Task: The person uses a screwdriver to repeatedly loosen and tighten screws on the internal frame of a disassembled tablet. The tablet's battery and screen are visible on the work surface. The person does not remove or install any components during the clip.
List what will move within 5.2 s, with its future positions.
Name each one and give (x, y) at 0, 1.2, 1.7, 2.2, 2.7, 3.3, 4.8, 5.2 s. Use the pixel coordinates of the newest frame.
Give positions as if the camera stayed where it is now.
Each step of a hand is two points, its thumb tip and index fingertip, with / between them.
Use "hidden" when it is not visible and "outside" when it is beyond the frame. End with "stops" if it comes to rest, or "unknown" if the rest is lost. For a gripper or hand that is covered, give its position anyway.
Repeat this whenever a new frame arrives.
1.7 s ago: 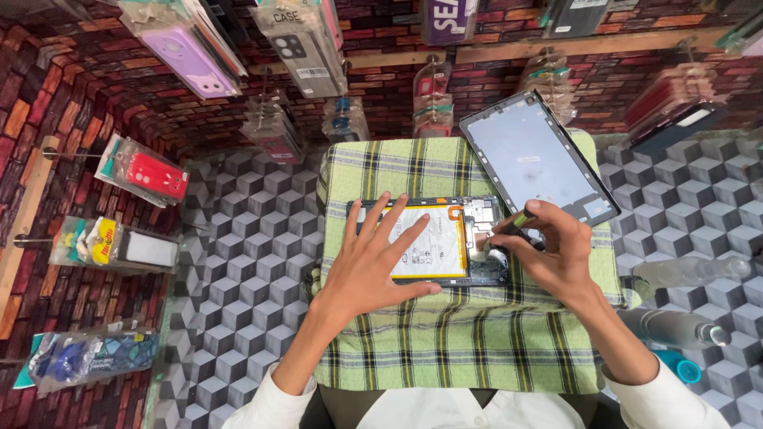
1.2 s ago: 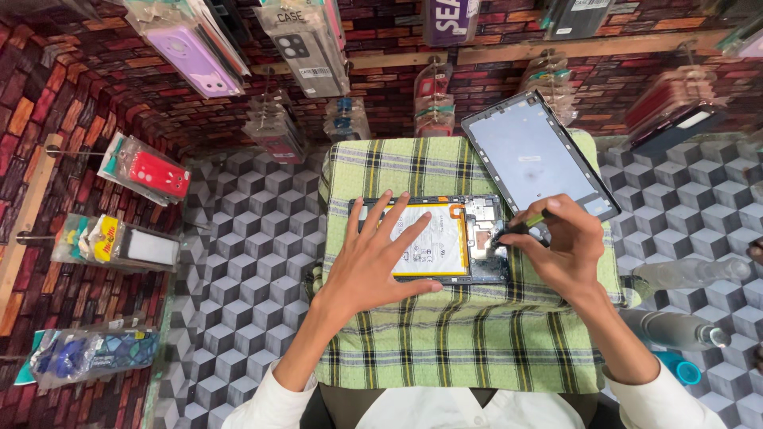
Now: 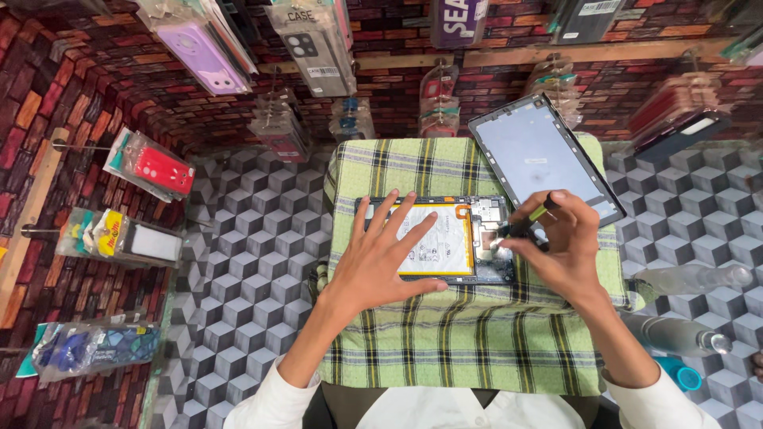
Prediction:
black and green screwdriver: (523, 224) (524, 225) (526, 221) (526, 225) (526, 220) (528, 223) (536, 219) (545, 215)
left hand: (443, 292)/(433, 216) (442, 293)/(432, 216) (442, 293)/(432, 216) (442, 293)/(432, 216) (444, 292)/(434, 216) (443, 292)/(433, 215) (442, 293)/(431, 214) (475, 267)/(471, 224)
right hand: (509, 243)/(554, 197) (511, 243)/(558, 207) (520, 228)/(555, 188) (519, 237)/(557, 203) (514, 231)/(552, 188) (517, 237)/(554, 195) (523, 230)/(570, 190) (529, 226)/(590, 184)

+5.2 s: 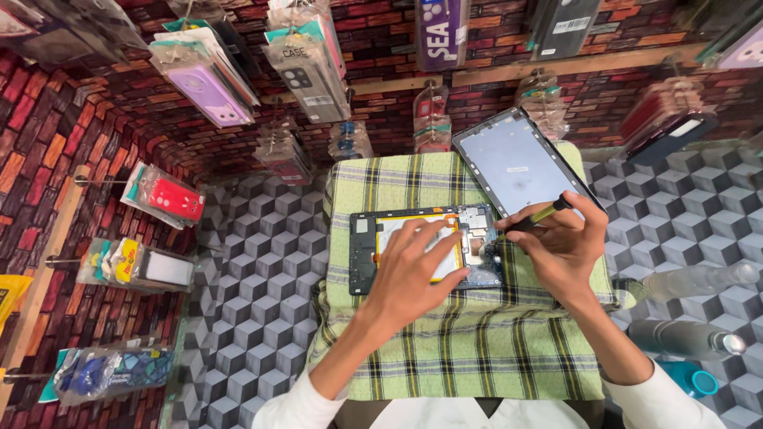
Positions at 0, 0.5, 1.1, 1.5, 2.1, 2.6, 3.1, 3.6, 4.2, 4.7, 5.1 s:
black and green screwdriver: (527, 223) (543, 221) (617, 209) (624, 208) (521, 232) (529, 252) (526, 253) (520, 262) stops
left hand: (465, 275)/(459, 235) (493, 250)/(491, 246) (538, 219)/(541, 215) (522, 213)/(508, 212) (449, 286)/(426, 225) (443, 300)/(425, 226) stops
right hand: (514, 234)/(564, 191) (526, 231)/(587, 191) (586, 213)/(685, 189) (595, 212)/(695, 186) (509, 246)/(544, 202) (517, 267)/(549, 218) (515, 271)/(544, 225) (506, 282)/(530, 242) (507, 285)/(526, 247) (509, 282)/(529, 247) (500, 288)/(534, 247)

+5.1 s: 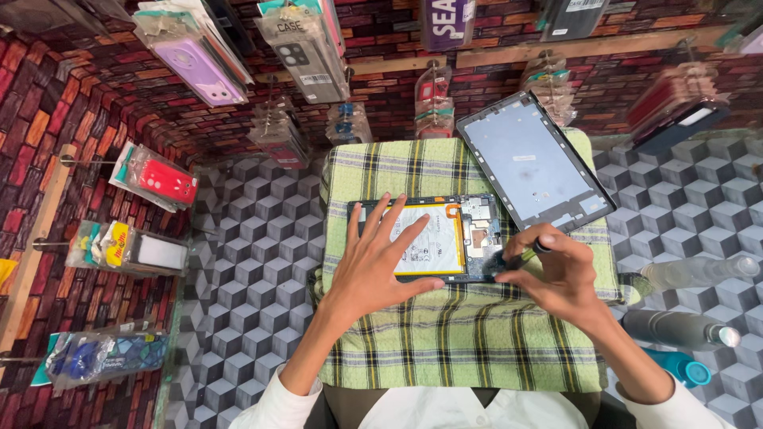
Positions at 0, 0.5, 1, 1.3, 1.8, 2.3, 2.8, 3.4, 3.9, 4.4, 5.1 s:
right hand: (501, 278)/(540, 238) (498, 291)/(530, 251) (506, 284)/(544, 241) (512, 274)/(545, 234) (510, 282)/(543, 237) (507, 278)/(546, 231) (511, 269)/(550, 230) (519, 265)/(552, 224) (523, 263)/(552, 219) (518, 268)/(555, 225) (522, 267)/(557, 224)

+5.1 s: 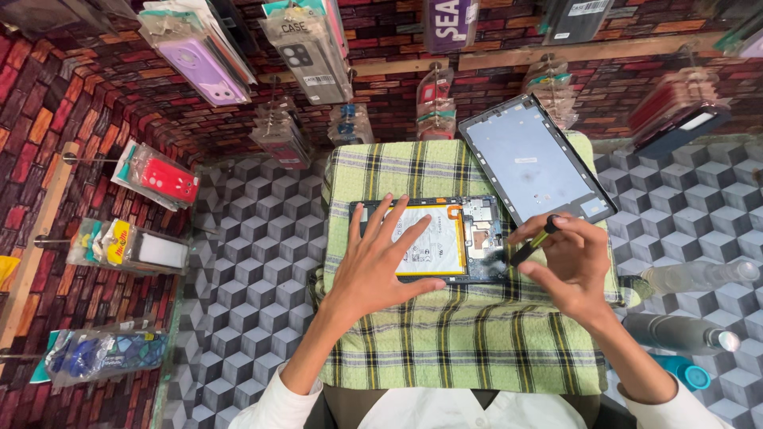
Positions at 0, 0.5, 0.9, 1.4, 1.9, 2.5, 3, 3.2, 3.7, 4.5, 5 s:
black and green screwdriver: (528, 248) (530, 248) (530, 248) (538, 242) (540, 239) (553, 232) (558, 233) (580, 223) (586, 225) (537, 230) (507, 234)
left hand: (443, 293)/(427, 218) (442, 292)/(427, 218) (442, 292)/(427, 219) (442, 291)/(427, 217) (486, 289)/(477, 244) (497, 264)/(494, 259) (502, 266)/(501, 261) (502, 247)/(499, 241) (537, 202)/(540, 194) (426, 290)/(415, 211) (426, 298)/(403, 208)
right hand: (522, 268)/(558, 225) (519, 261)/(555, 223) (518, 263)/(559, 223) (530, 254)/(575, 211) (529, 251)/(579, 212) (541, 242)/(600, 208) (548, 239)/(608, 207) (569, 225)/(635, 204) (578, 224)/(647, 206) (527, 239)/(571, 200) (501, 241)/(529, 208)

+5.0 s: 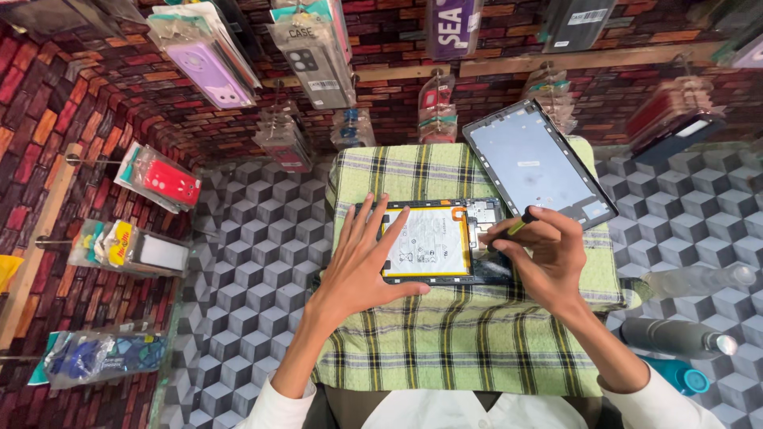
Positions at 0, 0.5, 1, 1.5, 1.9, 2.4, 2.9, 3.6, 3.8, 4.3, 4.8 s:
black and green screwdriver: (508, 234) (508, 234) (505, 239) (505, 241) (505, 240) (496, 247) (493, 249) (496, 244) stops
right hand: (502, 241)/(530, 208) (503, 242)/(532, 206) (498, 247)/(525, 217) (497, 250)/(524, 221) (499, 249)/(526, 221) (480, 263)/(510, 230) (487, 266)/(504, 238) (492, 258)/(511, 224) (484, 262)/(515, 226) (485, 257)/(516, 220) (488, 256)/(510, 214)

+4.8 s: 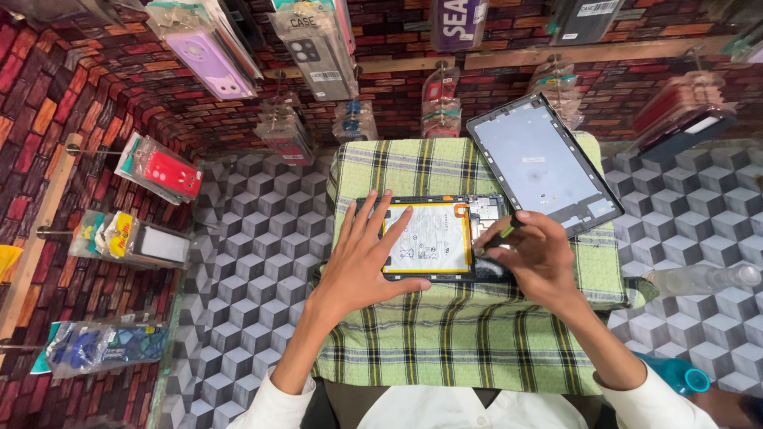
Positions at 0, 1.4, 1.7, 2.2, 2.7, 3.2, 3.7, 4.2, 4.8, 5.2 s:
black and green screwdriver: (500, 238) (502, 232) (503, 232) (509, 229) (508, 234) (507, 231) (508, 231) (509, 232) (511, 233) (524, 224)
right hand: (491, 254)/(514, 212) (492, 252)/(517, 206) (493, 250)/(522, 203) (498, 245)/(535, 199) (493, 257)/(528, 211) (499, 249)/(527, 202) (498, 257)/(531, 211) (502, 245)/(536, 208) (506, 247)/(540, 209) (520, 234)/(565, 197)

